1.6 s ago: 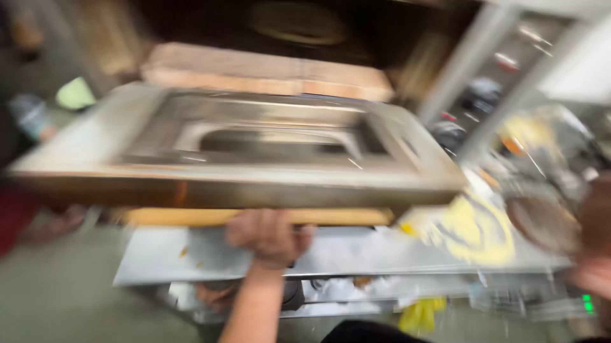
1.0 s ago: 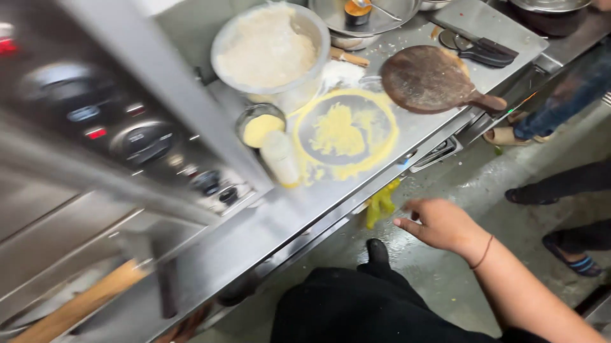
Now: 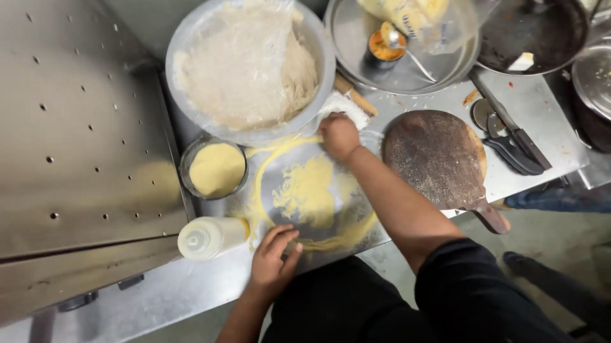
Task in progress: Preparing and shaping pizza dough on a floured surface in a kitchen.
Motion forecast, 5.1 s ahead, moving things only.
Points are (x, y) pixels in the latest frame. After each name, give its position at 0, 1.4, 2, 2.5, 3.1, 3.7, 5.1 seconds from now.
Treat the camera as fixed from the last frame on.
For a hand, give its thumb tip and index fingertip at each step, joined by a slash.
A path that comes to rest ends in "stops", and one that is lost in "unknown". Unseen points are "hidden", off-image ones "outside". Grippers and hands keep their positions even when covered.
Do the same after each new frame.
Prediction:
plastic oil squeeze bottle: (212, 236) (212, 236) (212, 236) (212, 236) (212, 236) (212, 236) (259, 261)
left hand: (299, 246)/(295, 234) (285, 230)/(255, 230) (307, 237)/(273, 221) (278, 184)/(249, 181) (296, 175)/(290, 160) (298, 195)/(289, 173) (199, 267)/(219, 241)
right hand: (324, 133)/(323, 131) (329, 177)/(327, 157) (373, 202)/(386, 176) (311, 151)/(309, 137) (304, 169)/(296, 160) (330, 175)/(323, 159) (280, 253)/(236, 245)

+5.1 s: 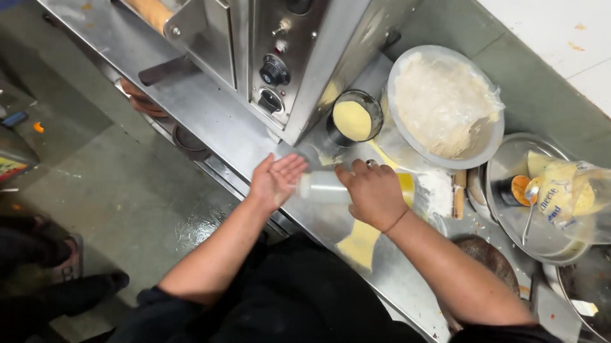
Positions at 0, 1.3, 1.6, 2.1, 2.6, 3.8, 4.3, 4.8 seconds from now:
plastic oil squeeze bottle: (351, 188) (325, 122) stops
pizza dough ball: hidden hidden hidden hidden hidden (435, 131) (470, 129) (539, 189)
left hand: (271, 153)/(296, 155) (294, 156)/(315, 158) (388, 182)/(391, 165) (490, 239)/(470, 197) (502, 254)/(499, 219) (411, 132)/(421, 119) (421, 135)/(424, 118) (440, 182)/(440, 164)
right hand: (352, 201)/(338, 166) (336, 182)/(351, 165) (405, 181)/(375, 159) (484, 233)/(465, 194) (507, 254)/(486, 211) (423, 130)/(421, 132) (476, 137)/(450, 127) (515, 228)/(517, 181)

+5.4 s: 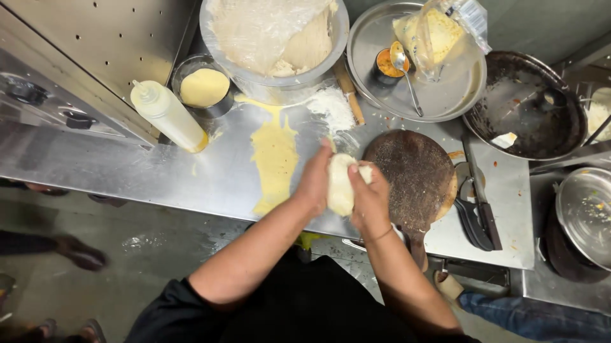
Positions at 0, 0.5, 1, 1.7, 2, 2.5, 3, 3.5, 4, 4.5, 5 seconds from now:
pizza dough ball: (344, 183) (298, 161) (270, 149) (258, 155) (250, 189) (240, 170) (251, 155) (256, 158) (247, 161) (247, 161) (247, 173)
small piece of dough: hidden hidden hidden hidden (282, 69) outside hidden hidden hidden hidden hidden
left hand: (326, 145)/(344, 162) (280, 141)/(293, 144) (265, 130)/(278, 137) (236, 131)/(252, 135) (227, 167)/(242, 168) (200, 156)/(229, 151) (230, 136)/(243, 134) (237, 144)/(261, 144) (219, 142)/(245, 141) (224, 148)/(247, 147) (225, 155)/(247, 157)
right hand: (351, 171)/(358, 159) (317, 160)/(328, 138) (278, 137)/(297, 113) (289, 53)/(298, 42) (282, 72)/(284, 64) (288, 14)/outside (271, 124)/(267, 134) (260, 129)/(265, 127) (257, 137)/(257, 130) (258, 140)/(259, 133) (257, 156)/(257, 152)

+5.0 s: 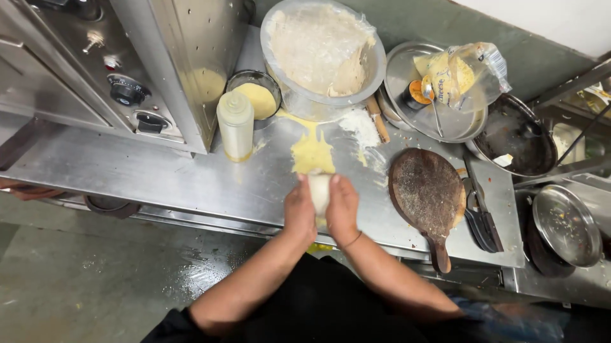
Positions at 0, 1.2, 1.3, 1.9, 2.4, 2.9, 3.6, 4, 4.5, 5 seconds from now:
pizza dough ball: (320, 192) (312, 193) (316, 192) (264, 191) (206, 204) (231, 202) (304, 175) (317, 169) (320, 173) (328, 171)
left hand: (300, 175)/(316, 178) (287, 178)/(298, 180) (297, 175)/(300, 181) (240, 161)/(260, 166) (190, 176)/(210, 182) (216, 171)/(234, 179) (290, 144)/(299, 156) (294, 151)/(306, 157) (293, 151)/(308, 159) (301, 152)/(312, 164)
right hand: (336, 177)/(330, 174) (328, 180)/(324, 171) (326, 176)/(327, 161) (278, 106)/(276, 97) (245, 104)/(244, 95) (311, 165)/(317, 152) (320, 160)/(313, 155) (330, 159)/(335, 155) (334, 163)/(348, 153) (336, 166)/(351, 148)

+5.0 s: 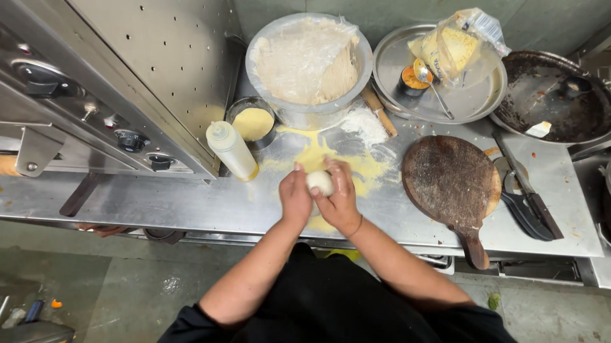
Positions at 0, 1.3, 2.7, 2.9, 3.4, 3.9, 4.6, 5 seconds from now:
pizza dough ball: (319, 184) (313, 176) (313, 176) (313, 176) (309, 176) stops
left hand: (293, 170)/(308, 178) (257, 174)/(268, 175) (245, 201)/(238, 200) (246, 201)/(240, 201) (242, 197)/(236, 197) stops
right hand: (314, 182)/(325, 160) (345, 154)/(356, 140) (321, 160)/(311, 156) (333, 167)/(325, 159) (312, 191)/(313, 170) (301, 178)/(309, 171) (290, 201)/(295, 179) (303, 189)/(316, 182)

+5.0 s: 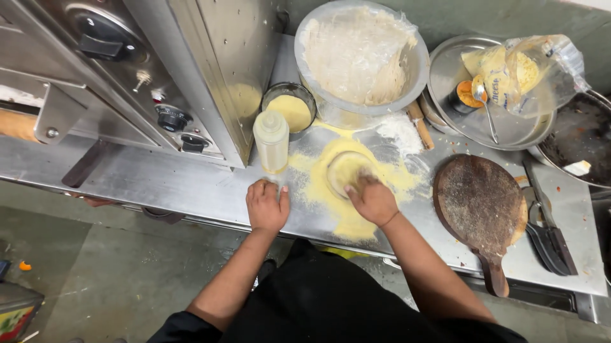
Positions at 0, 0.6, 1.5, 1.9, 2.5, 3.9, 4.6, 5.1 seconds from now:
right hand: (346, 190)/(356, 185) (344, 166)/(348, 159) (331, 215)/(328, 206) (365, 194)/(386, 176) (383, 167)/(379, 161) (328, 183)/(336, 175) (363, 164)/(363, 161) (360, 209)/(358, 195)

